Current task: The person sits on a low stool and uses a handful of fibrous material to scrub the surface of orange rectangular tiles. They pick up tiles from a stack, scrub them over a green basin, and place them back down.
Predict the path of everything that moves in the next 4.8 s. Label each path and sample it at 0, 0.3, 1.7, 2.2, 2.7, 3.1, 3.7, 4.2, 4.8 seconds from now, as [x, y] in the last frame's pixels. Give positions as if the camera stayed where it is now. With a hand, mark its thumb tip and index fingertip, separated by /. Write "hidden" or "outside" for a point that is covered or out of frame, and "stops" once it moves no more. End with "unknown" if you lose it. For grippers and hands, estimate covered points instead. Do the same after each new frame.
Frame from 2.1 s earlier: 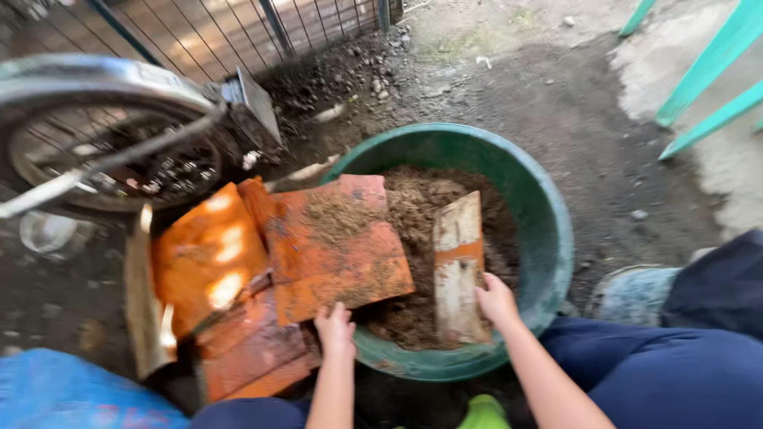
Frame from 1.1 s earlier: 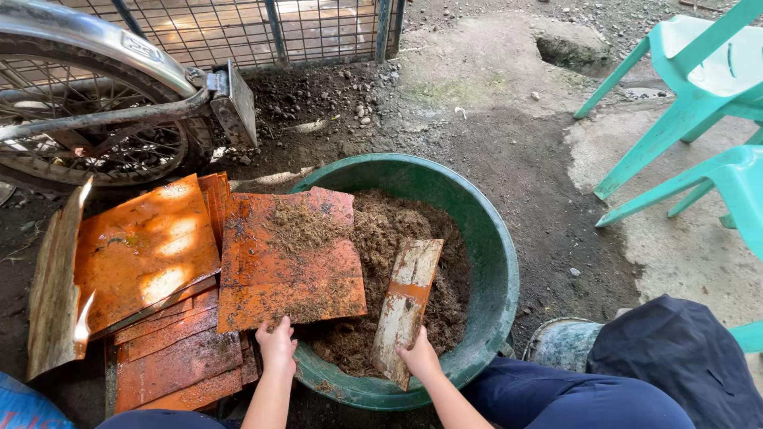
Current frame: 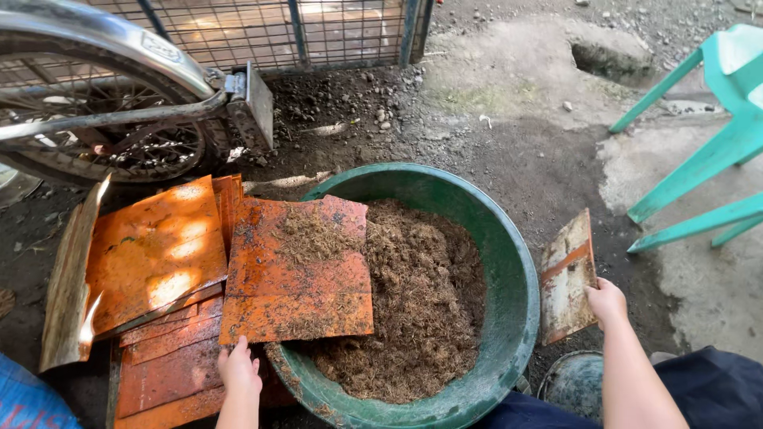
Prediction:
orange rectangular tile: [298, 269] [308, 264] [272, 289] [280, 294] [308, 303] [314, 337] [311, 340] [328, 330] [317, 342]
white tile with orange stripe: [568, 278] [595, 263] [567, 300] stops
handful of brown fibre: hidden hidden hidden hidden [412, 324] [324, 310] [372, 299] [416, 374] [342, 306]
left hand: [241, 320]/[222, 333] [251, 323]/[230, 337] [203, 307]/[210, 336] [213, 331]/[206, 330] [237, 302]/[247, 282] [257, 349]/[259, 334] [239, 379]/[233, 366] [262, 341]/[263, 321] [270, 334]/[258, 316]
right hand: [580, 270]/[587, 260] [611, 272]/[610, 264] [380, 366]/[371, 309] [406, 353]/[387, 335] [398, 347]/[414, 309] [299, 331]/[329, 295] [362, 314]/[372, 297] [412, 405]/[413, 371] [323, 325]/[345, 295]

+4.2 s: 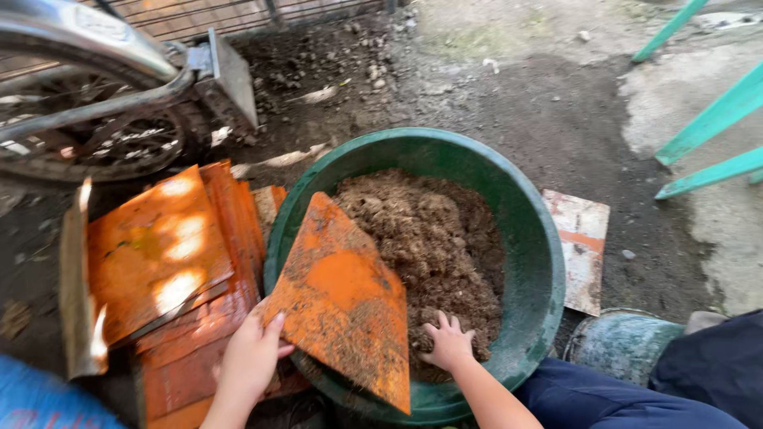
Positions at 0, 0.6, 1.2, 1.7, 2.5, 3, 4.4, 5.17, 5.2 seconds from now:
orange rectangular tile: [342, 300] [333, 314] [343, 299] [350, 304] [354, 270] [349, 298] [326, 302] [327, 256] [329, 254]
handful of brown fibre: [432, 331] [353, 277] [376, 237] [346, 199] [338, 269] [397, 310] hidden [410, 293] [408, 282]
left hand: [280, 317]/[279, 298] [287, 311]/[272, 295] [315, 341]/[308, 311] [323, 345]/[318, 309] [305, 301]/[315, 288] [301, 319]/[307, 301] [225, 314]/[240, 300] [299, 318]/[285, 298] [302, 317]/[288, 297]
right hand: [430, 360]/[428, 329] [336, 297]/[356, 266] [364, 241]/[376, 229] [336, 208]/[344, 196] [325, 276]/[339, 258] [382, 317]/[398, 300] [430, 372]/[446, 311] [408, 310]/[407, 285] [401, 304]/[399, 282]

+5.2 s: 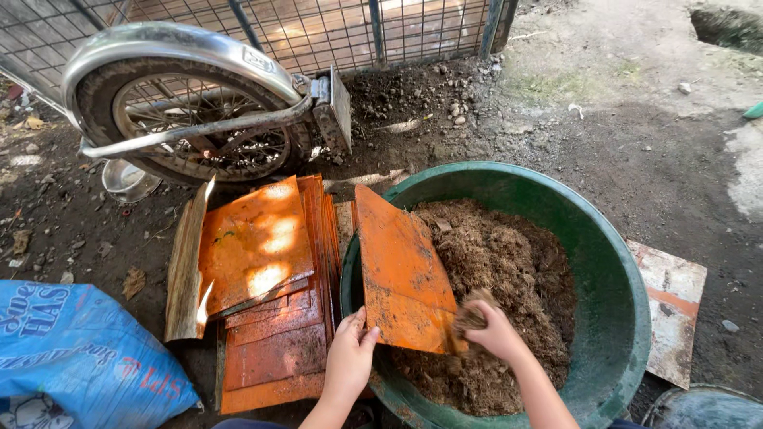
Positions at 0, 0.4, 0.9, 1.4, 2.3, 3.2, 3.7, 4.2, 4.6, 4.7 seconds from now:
orange rectangular tile: [404, 273] [408, 268] [408, 261] [403, 272] [398, 276] [408, 286] [402, 289] [394, 291] [406, 294] [409, 288]
handful of brown fibre: [473, 315] [389, 238] [391, 282] [433, 268] [429, 328] [436, 274] [452, 292] [469, 311] [483, 328] [482, 295]
left hand: [373, 327]/[361, 306] [381, 328]/[370, 303] [379, 316]/[370, 289] [385, 333]/[375, 305] [354, 343]/[348, 319] [392, 368]/[377, 338] [365, 294]/[350, 281] [376, 202]/[361, 196] [382, 231]/[373, 227] [373, 249]/[364, 242]
right hand: [465, 335]/[463, 312] [377, 248]/[384, 233] [387, 303]/[384, 285] [432, 268]/[438, 258] [433, 323]/[435, 313] [435, 270]/[436, 258] [477, 369]/[475, 350] [488, 390]/[475, 354] [476, 339]/[478, 316] [472, 307]/[479, 287]

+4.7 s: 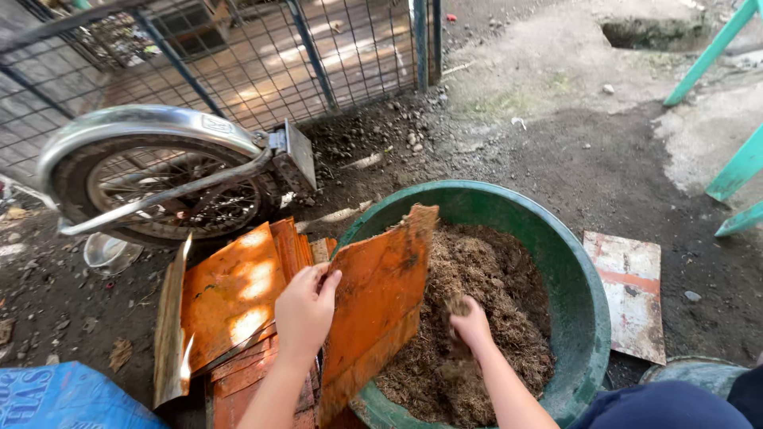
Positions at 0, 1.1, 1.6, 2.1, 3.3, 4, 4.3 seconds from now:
orange rectangular tile: [373, 307] [401, 301] [386, 298] [398, 299] [433, 318] [421, 319] [410, 313]
handful of brown fibre: [458, 306] [392, 261] [419, 245] [430, 272] [435, 278] [511, 284] [482, 272]
left hand: [334, 276]/[326, 272] [354, 315]/[352, 295] [362, 315]/[352, 314] [350, 332]/[334, 323] [383, 324]/[376, 294] [368, 324]/[355, 292] [352, 329]/[335, 309]
right hand: [450, 319]/[455, 299] [387, 255]/[390, 243] [412, 237]/[415, 234] [423, 254]/[425, 253] [427, 282]/[426, 271] [502, 267]/[503, 265] [464, 262]/[473, 254]

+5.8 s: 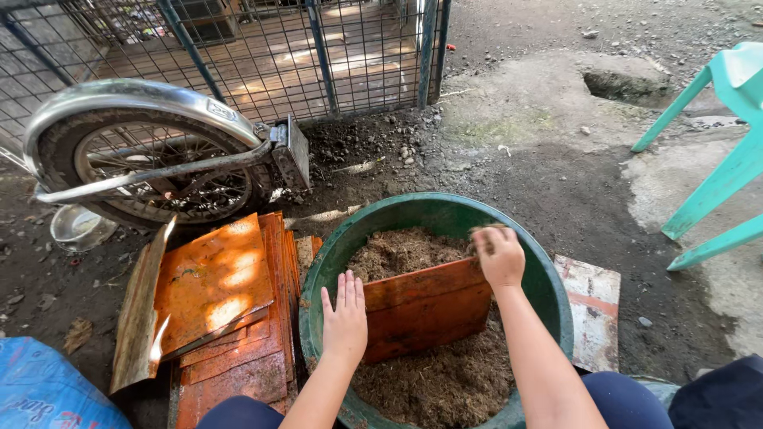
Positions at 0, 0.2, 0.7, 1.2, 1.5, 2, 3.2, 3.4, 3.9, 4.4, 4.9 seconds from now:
orange rectangular tile: [423, 310] [417, 303] [413, 302] [410, 304] [408, 308] [420, 315] [352, 321] [353, 319] [360, 301] [368, 308] [357, 311]
handful of brown fibre: [486, 240] [500, 248] [447, 282] [475, 265] [474, 253] hidden hidden hidden hidden [417, 329] [364, 298]
left hand: [357, 314]/[356, 277] [355, 320]/[343, 284] [366, 327]/[347, 290] [365, 340]/[344, 303] [338, 316]/[334, 307] [349, 299]/[358, 290] [309, 282]/[297, 265] [300, 281]/[297, 270] [310, 303]/[316, 292] [322, 294]/[332, 289] [306, 308]/[318, 298]
right hand: [481, 231]/[485, 231] [505, 234]/[505, 233] [435, 269]/[456, 262] [468, 254]/[473, 249] [463, 248]/[463, 247] [478, 304]/[487, 275] [399, 400]/[383, 374] [421, 360]/[421, 329] [419, 317]/[424, 287] [411, 315]/[417, 309] [369, 293]/[378, 283]

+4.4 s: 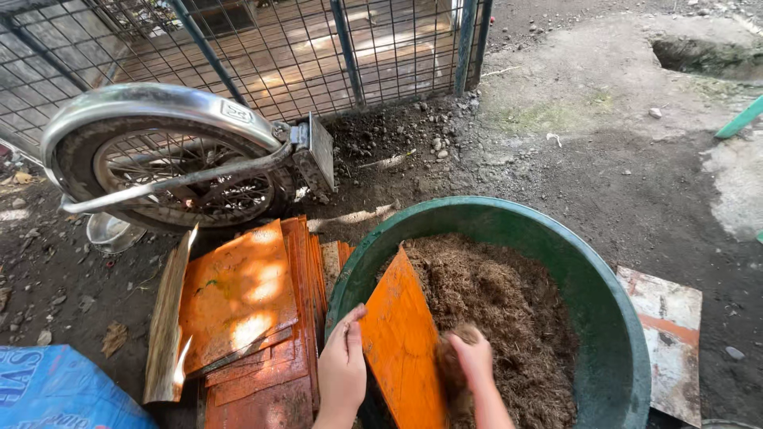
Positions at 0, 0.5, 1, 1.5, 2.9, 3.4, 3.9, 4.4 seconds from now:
orange rectangular tile: [402, 340] [390, 339] [389, 342] [410, 344] [410, 363] [405, 358] [417, 353] [410, 347]
handful of brown fibre: [455, 349] [396, 314] [398, 268] [442, 370] [405, 343] [427, 419] [392, 350] [441, 362]
left hand: [350, 325]/[361, 315] [332, 337]/[346, 322] [339, 350]/[355, 337] [358, 355]/[373, 337] [340, 365]/[357, 353] [339, 358]/[358, 349] [350, 353]/[361, 328] [352, 366]/[364, 349]
right hand: [448, 334]/[454, 326] [401, 309]/[411, 297] [397, 276]/[401, 263] [438, 353]/[443, 345] [400, 344]/[413, 327] [419, 409]/[436, 403] [385, 346]/[399, 324] [434, 355]/[443, 342]

